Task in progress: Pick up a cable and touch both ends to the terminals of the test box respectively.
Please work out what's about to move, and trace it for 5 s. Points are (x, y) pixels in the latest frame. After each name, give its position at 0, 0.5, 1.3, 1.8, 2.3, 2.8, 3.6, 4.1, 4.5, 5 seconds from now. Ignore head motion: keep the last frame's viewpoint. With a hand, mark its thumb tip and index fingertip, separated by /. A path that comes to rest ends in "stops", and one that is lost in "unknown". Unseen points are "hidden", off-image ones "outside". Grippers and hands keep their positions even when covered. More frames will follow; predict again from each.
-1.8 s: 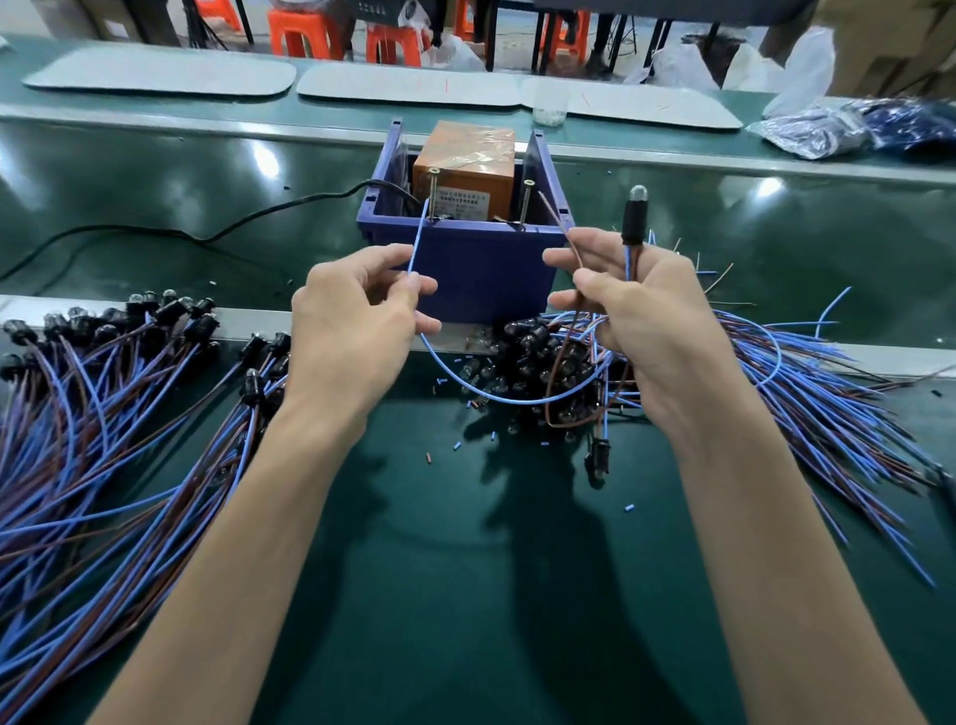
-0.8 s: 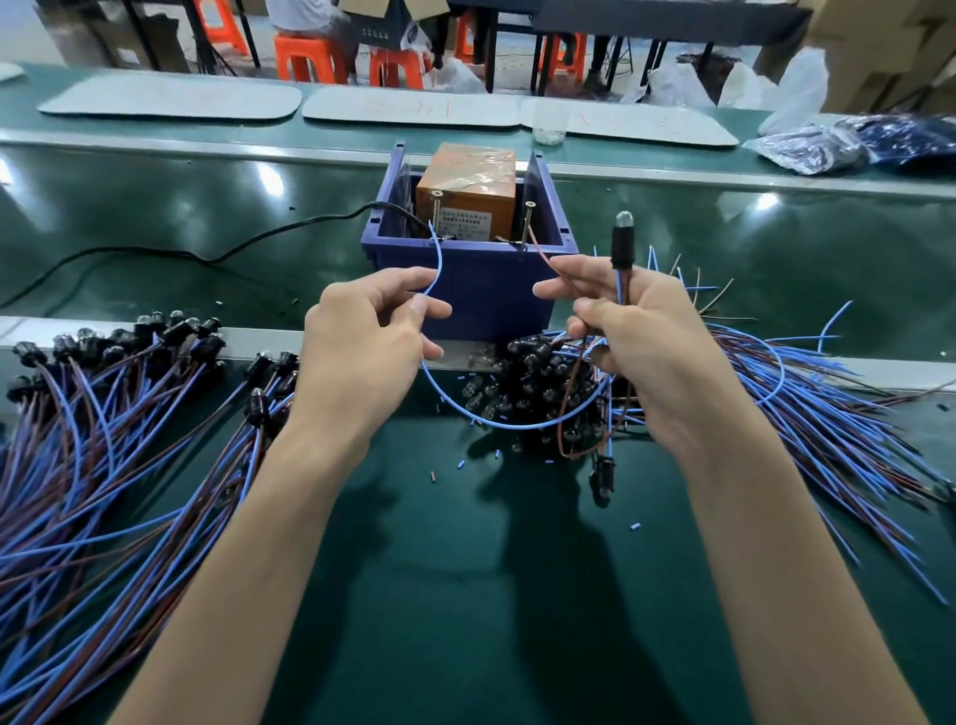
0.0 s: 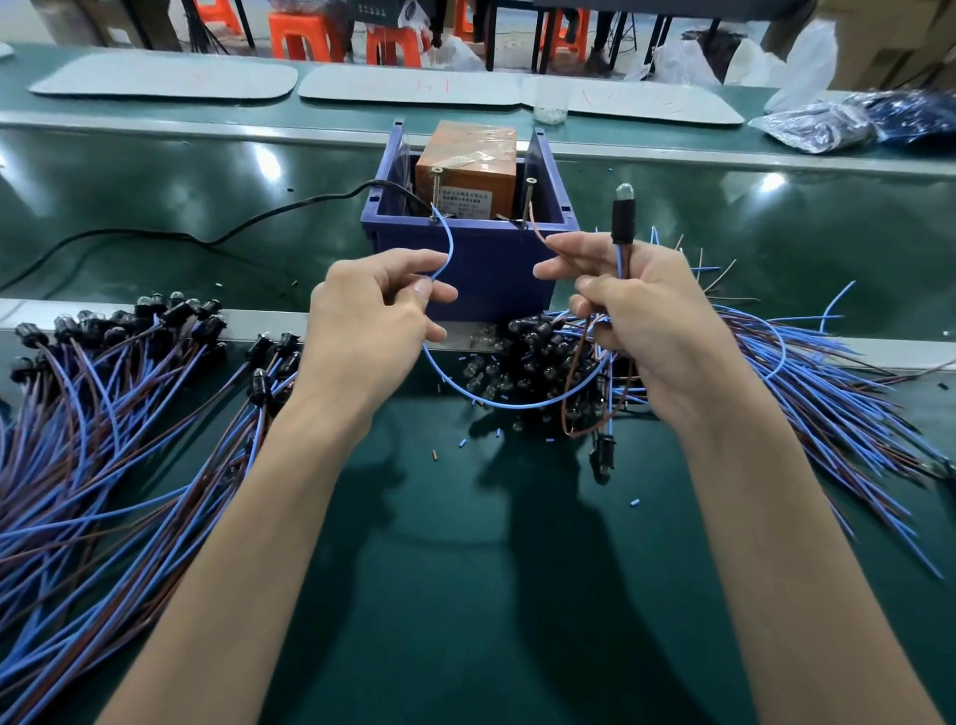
blue and brown cable with bulb: (559, 399) (558, 402) (559, 403) (547, 407) (656, 293) (814, 126) hidden hidden hidden hidden
blue and brown cable with bulb: hidden hidden hidden hidden hidden hidden (442, 249) (467, 270) (536, 388) (567, 442)
left hand: (415, 278)/(450, 252) (423, 280)/(453, 252) (420, 279)/(445, 252) (411, 299)/(448, 292) (320, 404)/(292, 366) (304, 401)/(283, 364) (539, 202)/(512, 181) (354, 211)/(294, 177) (426, 276)/(323, 152) (519, 292)/(559, 298)
right hand: (584, 289)/(545, 244) (582, 291)/(540, 247) (581, 289)/(539, 246) (598, 226)/(540, 265) unknown

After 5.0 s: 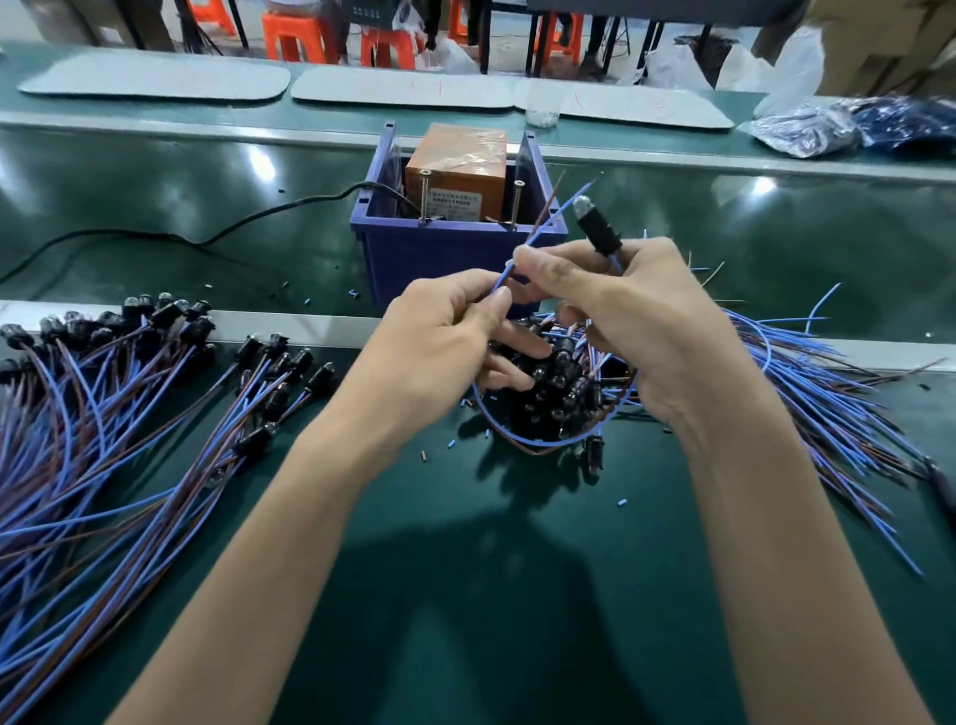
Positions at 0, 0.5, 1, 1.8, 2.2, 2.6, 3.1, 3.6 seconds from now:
blue and brown cable with bulb: (553, 442) (555, 426) (554, 363) (553, 386) (549, 411) stops
left hand: (505, 293)/(545, 300) (489, 274)/(520, 276) (389, 217)/(402, 201) (397, 268)/(419, 242) (409, 280)/(425, 241) (406, 279)/(432, 245) (407, 281)/(446, 251) (413, 278)/(445, 251)
right hand: (512, 252)/(515, 281) (538, 250)/(554, 265) (601, 227)/(585, 216) (592, 277)/(570, 239) (565, 289)/(535, 249) (566, 290)/(533, 249) (569, 289)/(537, 253) (566, 284)/(533, 263)

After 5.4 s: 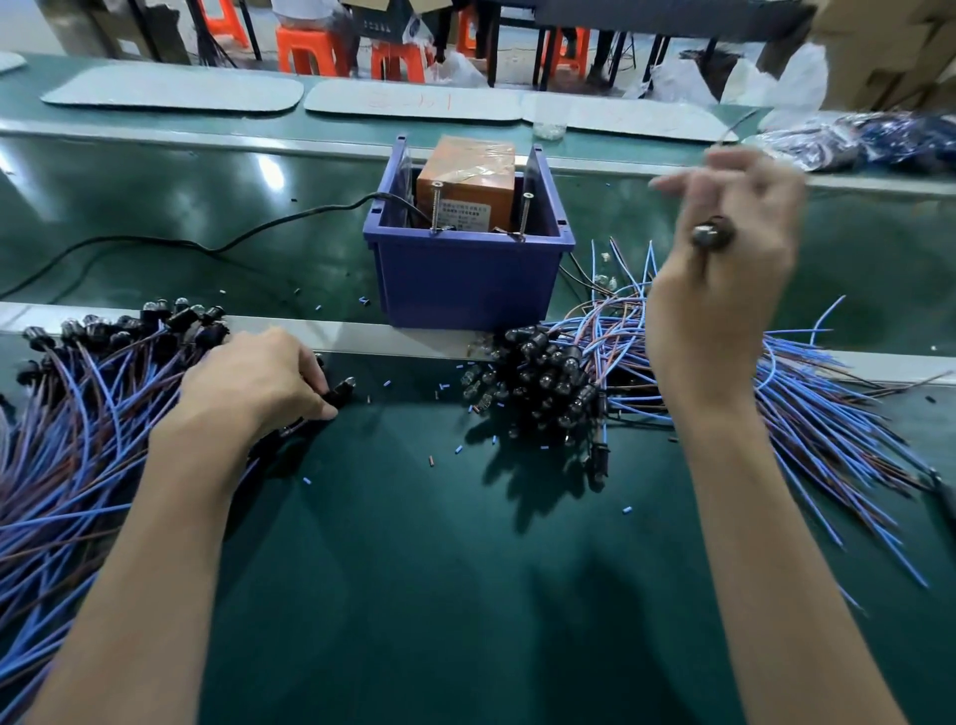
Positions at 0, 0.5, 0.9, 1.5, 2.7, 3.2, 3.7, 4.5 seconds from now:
blue and brown cable with bulb: (239, 463) (278, 432) (444, 308) (486, 287) (557, 424) (549, 379) (548, 394) (553, 384)
left hand: (335, 416)/(321, 400) (379, 353)/(367, 340) (517, 288)/(484, 262) (355, 253)/(335, 210) (494, 271)/(534, 286) (401, 264)/(413, 229) (397, 288)/(418, 246) (375, 298)/(420, 254)
right hand: (739, 186)/(694, 189) (600, 320)/(553, 269) (517, 273)/(503, 264) (671, 146)/(645, 152) (565, 226)/(572, 242) (605, 258)/(588, 243) (583, 285)/(559, 261) (589, 280)/(560, 270)

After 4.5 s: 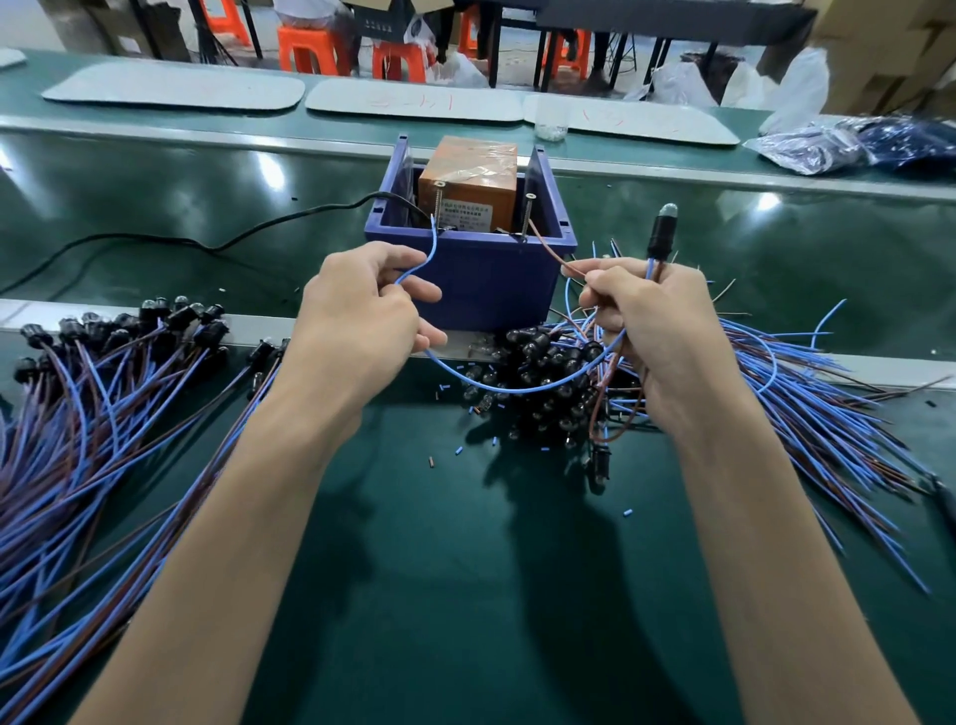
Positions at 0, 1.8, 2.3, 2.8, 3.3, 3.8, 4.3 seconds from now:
blue and brown cable with bulb: (556, 384) (527, 402) (582, 152) (819, 117) hidden hidden hidden
blue and brown cable with bulb: hidden hidden hidden hidden (256, 459) (493, 285) (545, 358)
left hand: (377, 297)/(423, 253) (386, 294)/(423, 296) (327, 456)/(314, 416) (293, 461)/(282, 429) (360, 370)/(350, 348) (506, 205)/(496, 235) (392, 256)/(378, 181)
right hand: (591, 280)/(563, 270) (636, 208)/(554, 291) (731, 157)/(687, 166) (671, 209)/(628, 214) (563, 291)/(534, 249) (594, 174)/(570, 199) (628, 183)/(627, 160)

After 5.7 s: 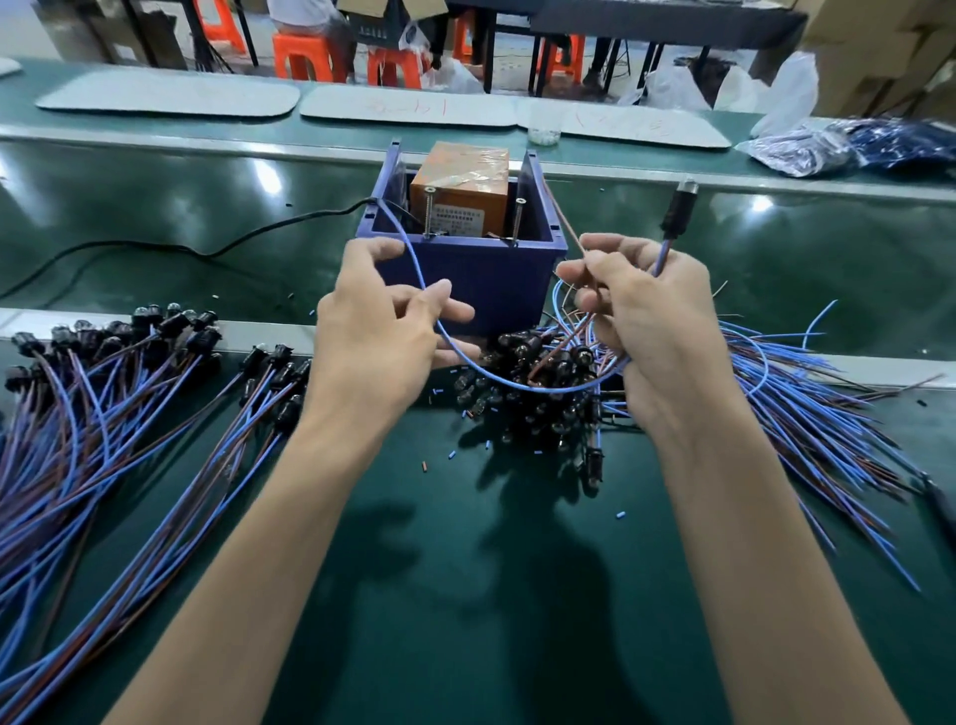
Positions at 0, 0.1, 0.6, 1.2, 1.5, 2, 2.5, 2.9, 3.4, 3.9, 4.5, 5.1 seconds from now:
blue and brown cable with bulb: (553, 390) (552, 383) (547, 382) (545, 373) (541, 381) (541, 384) (546, 385) (547, 388) (548, 389) (548, 391) (529, 404) (657, 142)
left hand: (438, 278)/(415, 252) (434, 280)/(416, 269) (410, 301)/(397, 224) (399, 294)/(401, 219) (401, 330)/(411, 245) (403, 339)/(431, 256) (405, 335)/(448, 255) (411, 329)/(454, 255) (418, 327)/(464, 254) (418, 333)/(463, 255) (406, 327)/(450, 288) (328, 452)/(314, 426)
right hand: (588, 257)/(581, 242) (588, 266)/(575, 242) (572, 280)/(555, 259) (576, 282)/(559, 256) (571, 288)/(552, 257) (566, 295)/(543, 269) (571, 290)/(542, 273) (574, 288)/(546, 274) (569, 287)/(541, 274) (564, 283)/(541, 276) (590, 231)/(529, 287) outside/(866, 121)

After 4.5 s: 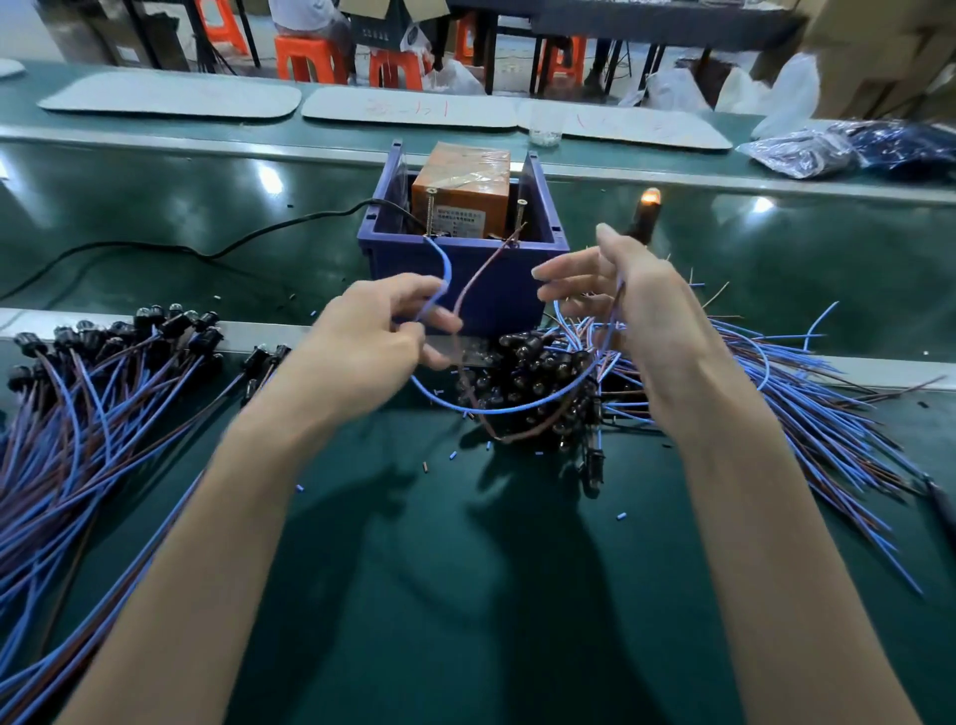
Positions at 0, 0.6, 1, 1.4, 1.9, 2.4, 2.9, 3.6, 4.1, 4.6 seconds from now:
blue and brown cable with bulb: (530, 405) (659, 143) (762, 149) hidden hidden hidden hidden hidden hidden hidden
blue and brown cable with bulb: hidden hidden hidden hidden (233, 493) (254, 482) (420, 283) (481, 292) (549, 429) (541, 382)
left hand: (407, 328)/(452, 289) (330, 453)/(316, 427) (317, 441)/(288, 398) (305, 429)/(293, 405) (313, 405)/(311, 394) (350, 314)/(338, 287) (499, 172)/(464, 194) (339, 225)/(289, 123) (514, 277)/(541, 311) (427, 264)/(385, 174)
right hand: (592, 232)/(531, 288) outside/(869, 123) (672, 175)/(644, 180) (593, 307)/(544, 304) (519, 287)/(488, 294) (490, 296)/(467, 297) (505, 241)/(488, 254) (681, 150)/(652, 164) (523, 230)/(507, 261) (573, 233)/(568, 242)

